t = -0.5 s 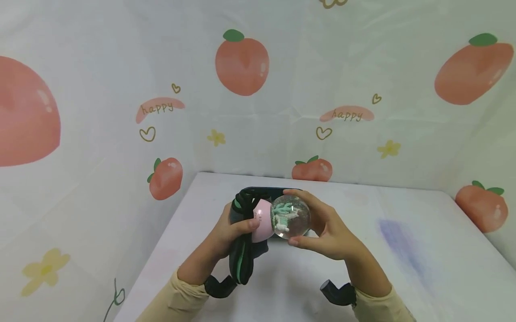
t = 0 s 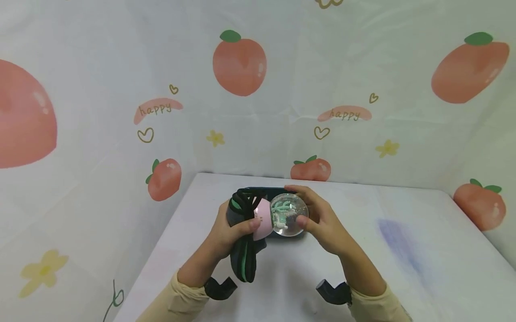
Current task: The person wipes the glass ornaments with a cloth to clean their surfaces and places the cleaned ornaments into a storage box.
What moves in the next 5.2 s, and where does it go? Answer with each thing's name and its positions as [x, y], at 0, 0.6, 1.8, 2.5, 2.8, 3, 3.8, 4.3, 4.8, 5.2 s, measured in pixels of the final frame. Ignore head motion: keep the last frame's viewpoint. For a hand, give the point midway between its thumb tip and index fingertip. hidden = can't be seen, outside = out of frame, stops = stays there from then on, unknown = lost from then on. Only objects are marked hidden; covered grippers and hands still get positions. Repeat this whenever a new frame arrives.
snow globe with pink base: [281, 216] [279, 216] [277, 217] [277, 221] [275, 218] [275, 215] [272, 215] stops
left hand: [257, 214] [256, 212] [255, 209] [254, 210] [254, 210] [256, 209] [252, 209] [249, 204] stops
right hand: [285, 207] [281, 218] [278, 221] [278, 209] [275, 217] [273, 222] [277, 213] [271, 217] [270, 212] [271, 213]

